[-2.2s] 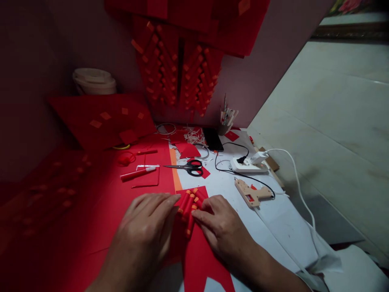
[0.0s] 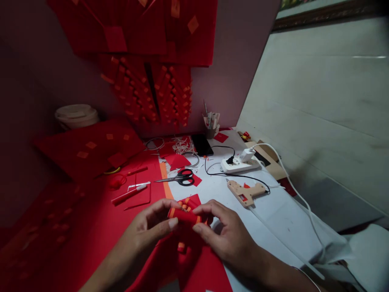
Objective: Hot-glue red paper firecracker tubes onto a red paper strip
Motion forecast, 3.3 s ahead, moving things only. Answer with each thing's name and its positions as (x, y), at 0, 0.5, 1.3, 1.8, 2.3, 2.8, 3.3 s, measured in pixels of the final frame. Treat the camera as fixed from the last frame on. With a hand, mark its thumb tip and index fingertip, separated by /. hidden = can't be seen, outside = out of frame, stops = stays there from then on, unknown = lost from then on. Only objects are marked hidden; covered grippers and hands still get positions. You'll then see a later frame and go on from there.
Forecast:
red paper tube with orange ends: (185, 217) (186, 226) (183, 217) (183, 217) (184, 218) (183, 214) (184, 214)
beige hot glue gun: (244, 193) (244, 193) (244, 193) (240, 194) (240, 183) (216, 199) (215, 204)
left hand: (181, 218)/(181, 213) (189, 227)/(191, 231) (185, 223)/(187, 222) (186, 221)/(186, 221) (185, 222)/(185, 223) (182, 217)/(184, 218) (182, 218)/(184, 217)
right hand: (197, 229)/(192, 215) (198, 224)/(192, 219) (257, 193)/(241, 182) (256, 199)/(239, 184) (232, 200)/(221, 186) (215, 215)/(209, 213) (215, 220)/(218, 230)

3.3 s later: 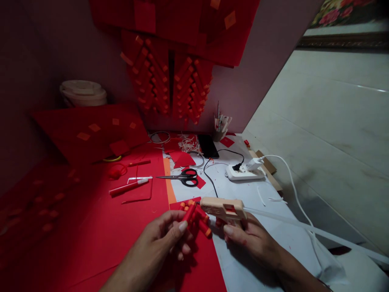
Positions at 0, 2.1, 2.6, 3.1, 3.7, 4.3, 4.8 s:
red paper tube with orange ends: (188, 217) (188, 218) (188, 218) (186, 216) (188, 216) (192, 221) (194, 226)
beige hot glue gun: (225, 210) hidden (223, 214) (235, 206) (245, 199) stops
left hand: (188, 221)/(187, 220) (189, 222)/(190, 220) (189, 221)/(191, 221) (189, 221)/(189, 218) (192, 220)/(191, 224) (198, 227)/(192, 232) (200, 232)/(193, 235)

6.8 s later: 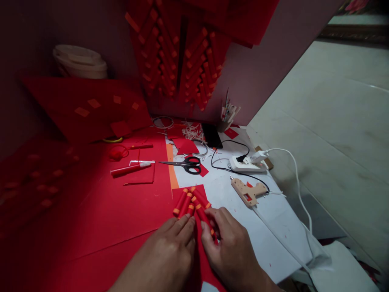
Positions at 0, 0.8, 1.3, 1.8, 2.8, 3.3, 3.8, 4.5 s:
left hand: (183, 252)/(202, 231) (184, 244)/(197, 229) (187, 245)/(195, 231) (182, 236)/(200, 224) (195, 239)/(197, 225) (192, 235)/(198, 225) (190, 232)/(194, 227) (188, 240)/(197, 224)
right hand: (209, 225)/(203, 216) (207, 223)/(199, 208) (207, 223)/(198, 208) (205, 223)/(198, 210) (204, 223)/(196, 211) (205, 220)/(196, 216) (204, 218)/(198, 220) (202, 212)/(198, 214)

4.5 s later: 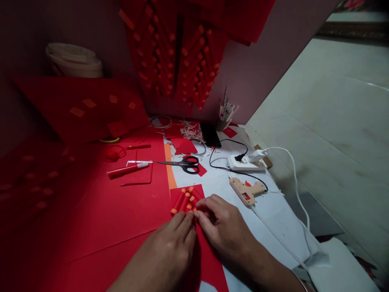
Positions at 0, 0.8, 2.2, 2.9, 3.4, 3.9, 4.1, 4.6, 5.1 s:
left hand: (186, 240)/(195, 224) (185, 244)/(197, 229) (185, 234)/(197, 223) (178, 232)/(200, 221) (186, 234)/(199, 225) (182, 237)/(197, 224) (180, 237)/(196, 225) (171, 225)/(191, 212) (170, 225)/(191, 212)
right hand: (200, 212)/(196, 214) (203, 207)/(197, 209) (207, 211)/(206, 212) (207, 211)/(202, 203) (206, 210)/(201, 205) (206, 212)/(201, 205) (206, 211)/(201, 205) (209, 201)/(204, 199) (206, 201)/(204, 209)

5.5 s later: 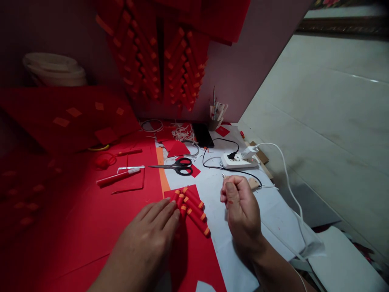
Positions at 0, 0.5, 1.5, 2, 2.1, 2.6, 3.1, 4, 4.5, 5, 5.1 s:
left hand: (162, 228)/(180, 214) (149, 214)/(161, 206) (176, 240)/(192, 226) unknown
right hand: (229, 184)/(222, 191) (217, 186)/(216, 202) (206, 216)/(195, 210) (204, 217)/(193, 212) (203, 217)/(193, 210) (208, 209)/(197, 205) (197, 215)/(191, 223) (195, 213)/(191, 220) (205, 202)/(197, 200) (202, 207)/(194, 205) (203, 207)/(194, 205)

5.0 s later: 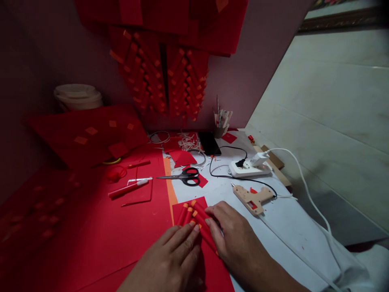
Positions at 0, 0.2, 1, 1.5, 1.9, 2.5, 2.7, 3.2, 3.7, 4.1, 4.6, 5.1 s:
left hand: (202, 269)/(205, 243) (200, 270)/(204, 245) (178, 248)/(191, 238) (169, 268)/(198, 249) (167, 270)/(200, 250) (170, 262)/(198, 249) (168, 262)/(197, 247) (168, 264)/(198, 249) (167, 268)/(198, 248) stops
right hand: (212, 220)/(202, 217) (212, 220)/(203, 217) (211, 223)/(206, 220) (208, 230)/(208, 232) (208, 228)/(207, 231) (227, 201)/(224, 213) (222, 203)/(214, 204) (210, 220)/(204, 214) (206, 226)/(202, 215) stops

